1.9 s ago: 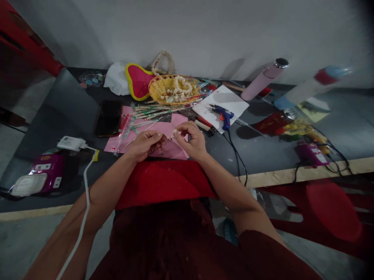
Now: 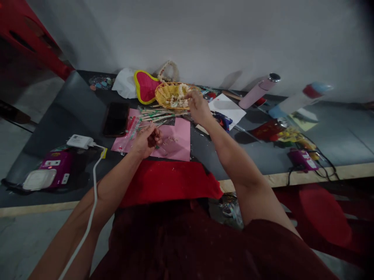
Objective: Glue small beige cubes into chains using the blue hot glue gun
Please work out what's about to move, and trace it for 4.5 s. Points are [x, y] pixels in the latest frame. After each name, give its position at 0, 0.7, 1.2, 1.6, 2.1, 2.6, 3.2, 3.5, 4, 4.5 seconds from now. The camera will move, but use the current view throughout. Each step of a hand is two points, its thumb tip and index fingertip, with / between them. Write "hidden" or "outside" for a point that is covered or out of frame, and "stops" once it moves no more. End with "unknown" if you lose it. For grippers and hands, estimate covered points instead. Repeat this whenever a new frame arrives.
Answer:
small beige cube chain: hidden hidden hidden hidden [170, 137] [166, 132] [161, 127] stops
left hand: [155, 121]/[156, 133] [155, 123]/[156, 129] [163, 134]/[161, 127] [161, 132]/[162, 128] [171, 138]/[171, 135] [168, 132]/[166, 131] [163, 130]/[160, 127] stops
right hand: [188, 99]/[183, 99] [184, 144]/[181, 146] [207, 136]/[205, 131] [170, 143]/[165, 142] [175, 138]/[173, 139] [186, 131]/[184, 130] [209, 123]/[207, 122] [224, 123]/[228, 121] [226, 122]/[231, 117] [227, 124]/[231, 120]

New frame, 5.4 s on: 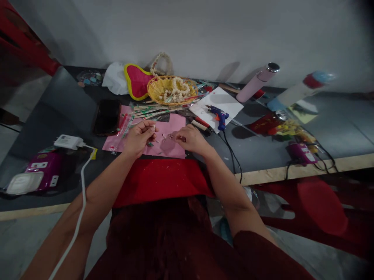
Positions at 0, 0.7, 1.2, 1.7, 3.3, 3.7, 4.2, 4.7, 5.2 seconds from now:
blue hot glue gun: [219, 115] [219, 114] [235, 103] [182, 121] [182, 122] [219, 113] [215, 118] stops
small beige cube chain: [155, 127] [154, 127] [156, 127] [153, 125] [154, 125] [154, 125] [156, 127] [160, 129] [164, 133]
left hand: [157, 128]/[155, 125] [157, 129]/[155, 125] [159, 129]/[155, 125] [155, 126]/[152, 122] [156, 127]/[153, 123] [156, 127]/[153, 124] [158, 129]/[155, 125] [162, 132]/[160, 128] [166, 136]/[164, 132]
right hand: [177, 139]/[175, 141] [218, 121]/[222, 122] [225, 115]/[226, 114] [183, 131]/[183, 127] [182, 131]/[183, 126] [214, 116]/[217, 115] [189, 132]/[189, 132] [172, 133]/[172, 135] [167, 132]/[166, 134]

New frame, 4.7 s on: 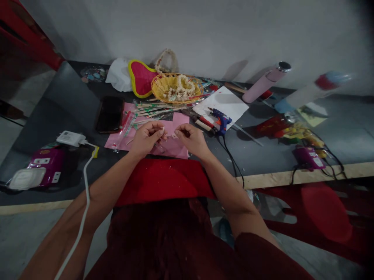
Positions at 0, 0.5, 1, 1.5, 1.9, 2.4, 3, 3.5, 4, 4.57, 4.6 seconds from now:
small beige cube chain: [164, 128] [168, 132] [168, 133] [168, 133] [167, 133] [160, 125] [165, 130] [168, 134] stops
left hand: [166, 131]/[163, 128] [169, 135]/[168, 131] [169, 135]/[168, 132] [169, 136]/[168, 132] [169, 136]/[168, 133] [160, 127]/[159, 124] [167, 133]/[166, 129] [170, 137]/[170, 132] stops

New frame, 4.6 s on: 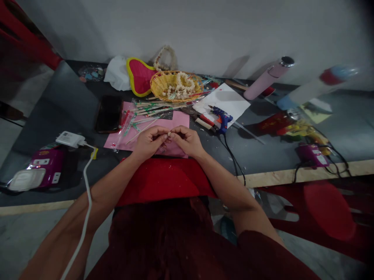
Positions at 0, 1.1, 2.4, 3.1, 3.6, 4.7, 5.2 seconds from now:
blue hot glue gun: [222, 117] [222, 117] [223, 117] [226, 104] [203, 109] [184, 121] hidden
small beige cube chain: [169, 135] [170, 135] [160, 126] [162, 127] [160, 125] [156, 123] [156, 123]
left hand: [170, 137]/[170, 133] [170, 135]/[171, 136] [162, 127]/[162, 125] [162, 128]/[163, 127] [161, 126]/[161, 126] [157, 122]/[157, 125] [157, 122]/[157, 125]
right hand: [170, 135]/[170, 135] [172, 137]/[170, 136] [220, 122]/[226, 125] [228, 113]/[226, 118] [198, 122]/[198, 118] [185, 133]/[184, 129] unknown

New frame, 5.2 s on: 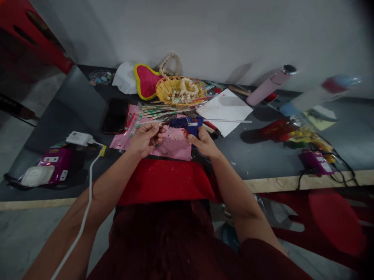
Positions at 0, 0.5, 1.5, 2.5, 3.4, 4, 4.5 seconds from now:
small beige cube chain: [161, 125] [162, 126] [159, 125] [162, 126] [170, 134] [170, 135] [172, 137]
left hand: [162, 125]/[162, 127] [163, 125]/[163, 127] [160, 123]/[160, 126] [163, 126]/[164, 128] [172, 134]/[171, 136] [172, 136]/[170, 138] [173, 138]/[173, 141]

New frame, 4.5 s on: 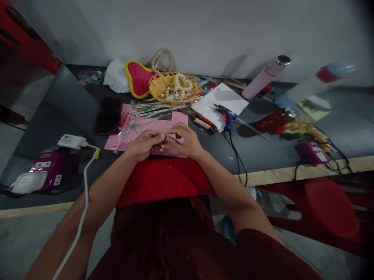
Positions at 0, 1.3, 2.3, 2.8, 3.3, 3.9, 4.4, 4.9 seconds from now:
blue hot glue gun: [227, 115] [240, 97] [186, 123] [185, 123] [184, 125] [227, 108] [224, 115] [224, 115]
small beige cube chain: [167, 135] [156, 124] [157, 125] [156, 124] [156, 125] [151, 121] [149, 119] [156, 125]
left hand: [168, 136]/[168, 139] [155, 124]/[156, 127] [156, 125]/[157, 128] [156, 124]/[156, 128] [156, 124]/[156, 128] [151, 121]/[152, 124] [148, 119]/[150, 122] [156, 124]/[156, 127]
right hand: [167, 139]/[166, 135] [235, 108]/[233, 112] [187, 136]/[185, 131] [186, 136]/[185, 132] [185, 137]/[184, 133] [225, 108]/[226, 117] [179, 131]/[174, 130] [172, 130]/[169, 132]

